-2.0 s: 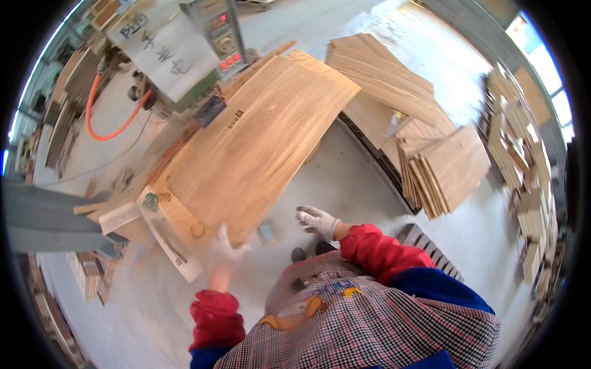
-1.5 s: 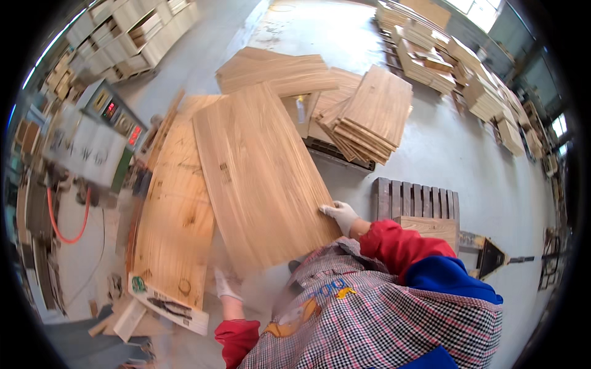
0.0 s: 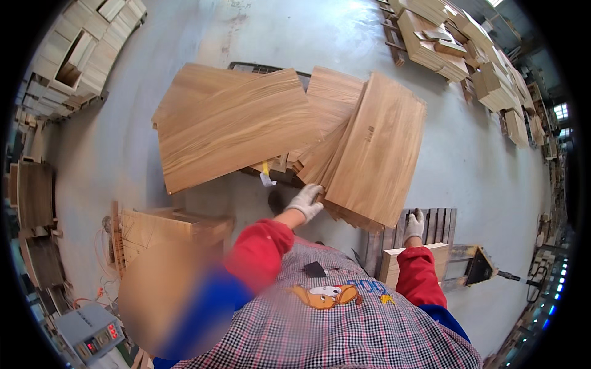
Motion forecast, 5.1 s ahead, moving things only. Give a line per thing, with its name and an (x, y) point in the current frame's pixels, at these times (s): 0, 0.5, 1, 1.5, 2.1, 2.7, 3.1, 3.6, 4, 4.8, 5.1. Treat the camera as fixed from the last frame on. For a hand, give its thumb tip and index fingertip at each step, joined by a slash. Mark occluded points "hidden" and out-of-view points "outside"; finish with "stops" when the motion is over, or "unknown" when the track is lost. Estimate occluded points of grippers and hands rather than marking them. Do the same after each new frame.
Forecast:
wooden panel: (236, 127) (229, 130) (230, 133) (254, 178) (223, 303) (182, 315) (173, 319) (171, 315) (173, 313) (172, 310) (173, 308)
left hand: (317, 204)/(316, 185) (179, 188)/(170, 186) (168, 179)/(167, 187) (175, 234)/(181, 239) (225, 356)/(231, 353) (231, 362)/(207, 363) (222, 362)/(201, 364) stops
right hand: (409, 214)/(414, 206) (324, 143)/(336, 134) (333, 129)/(340, 133) (388, 154)/(381, 160) (297, 190)/(298, 195) (239, 231)/(229, 207) (223, 247)/(188, 225) (215, 233)/(179, 211) (216, 229)/(179, 207) (216, 232)/(177, 208) (217, 229)/(179, 203)

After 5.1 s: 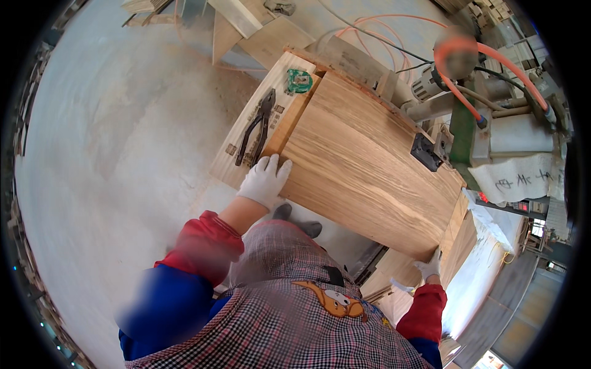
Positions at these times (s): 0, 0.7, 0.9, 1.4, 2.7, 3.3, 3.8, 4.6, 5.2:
wooden panel: (373, 169) (386, 186) (398, 197) (402, 204) (402, 201) (408, 204) (407, 203) (403, 257) (377, 311)
left hand: (281, 199)/(288, 161) (268, 189)/(281, 144) (266, 184)/(281, 138) (265, 183)/(281, 136) (267, 183)/(281, 139) (266, 182)/(281, 136) (264, 182)/(281, 137) (301, 213)/(299, 210) (339, 269)/(358, 258)
right hand: (415, 265)/(441, 245) (413, 259)/(436, 241) (412, 257)/(436, 240) (414, 257)/(437, 239) (412, 258)/(437, 240) (413, 259)/(436, 240) (412, 258)/(436, 240) (353, 288)/(347, 279) (325, 331)/(321, 323)

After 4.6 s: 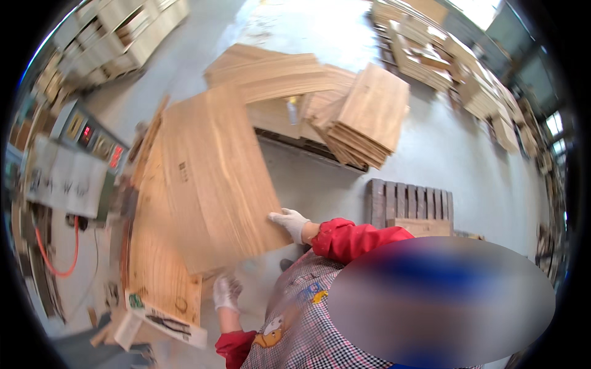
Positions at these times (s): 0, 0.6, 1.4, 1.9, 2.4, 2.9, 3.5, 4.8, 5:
wooden panel: (220, 177) (320, 150) (385, 103) (375, 108) stops
wooden panel: (272, 77) (272, 77) (272, 77) (274, 87) (271, 97) (279, 77) (335, 49) (223, 262) (219, 259)
left hand: (223, 276)/(227, 273) (266, 224)/(252, 206) (345, 145)/(342, 133) (258, 109)/(251, 109) (210, 128)/(207, 134) (213, 82)/(215, 87) (274, 132)/(278, 137) (223, 327)/(222, 296) (261, 305)/(237, 307)
right hand: (272, 212)/(272, 215) (357, 199)/(352, 204) (406, 171)/(407, 169) (369, 122)/(371, 120) (336, 98)/(341, 102) (367, 86)/(364, 93) (441, 27)/(437, 24) (273, 364)/(246, 357) (262, 349)/(238, 343)

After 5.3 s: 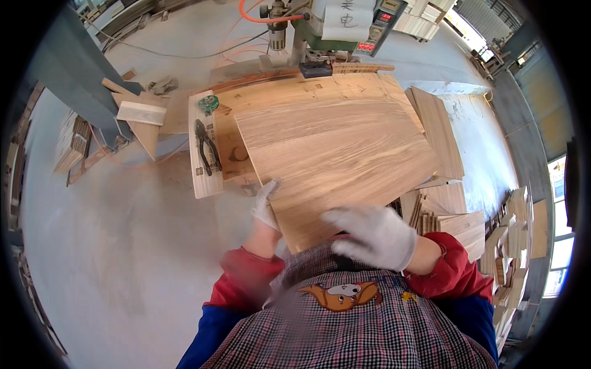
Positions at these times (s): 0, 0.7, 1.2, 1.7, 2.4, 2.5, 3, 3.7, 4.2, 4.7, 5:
wooden panel: (332, 161) (360, 134) (360, 105) (340, 102) (307, 111) (304, 95) (302, 114) (305, 114) (307, 114) (328, 109) (342, 110)
left hand: (272, 192)/(271, 181) (229, 177)/(243, 178) (275, 220)/(252, 185) (261, 193)/(242, 168) (260, 185)/(239, 157) (260, 186)/(240, 158) (258, 182)/(242, 157) (258, 183)/(243, 156) (259, 185)/(241, 155) (247, 185)/(231, 155) (244, 183)/(229, 152)
right hand: (341, 247)/(333, 214) (388, 177)/(386, 180) (410, 158)/(416, 142) (404, 151)/(408, 121) (404, 151)/(407, 119) unknown

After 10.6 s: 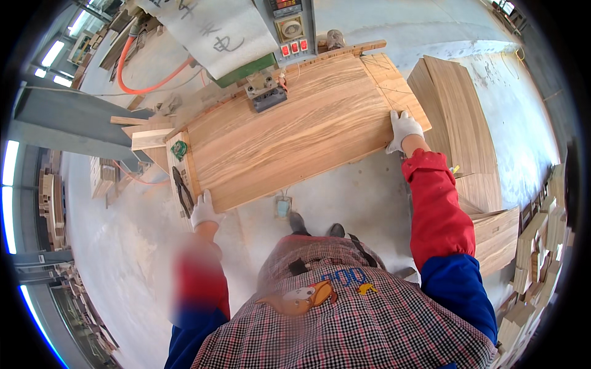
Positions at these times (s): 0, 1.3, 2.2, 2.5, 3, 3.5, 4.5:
wooden panel: (290, 131) (368, 185) (453, 253) (468, 255) (477, 255) (475, 243) (467, 253)
left hand: (224, 215)/(206, 190) (266, 198)/(263, 176) (430, 214)/(429, 208) (447, 215)/(448, 210) (462, 227)/(464, 217) (448, 211)/(447, 207) (440, 247)/(437, 235)
right hand: (392, 152)/(396, 112) (378, 245)/(373, 242) (432, 293)/(423, 289) (446, 291)/(441, 293) (439, 290)/(435, 294) (431, 288)/(426, 293) (437, 296)/(436, 299)

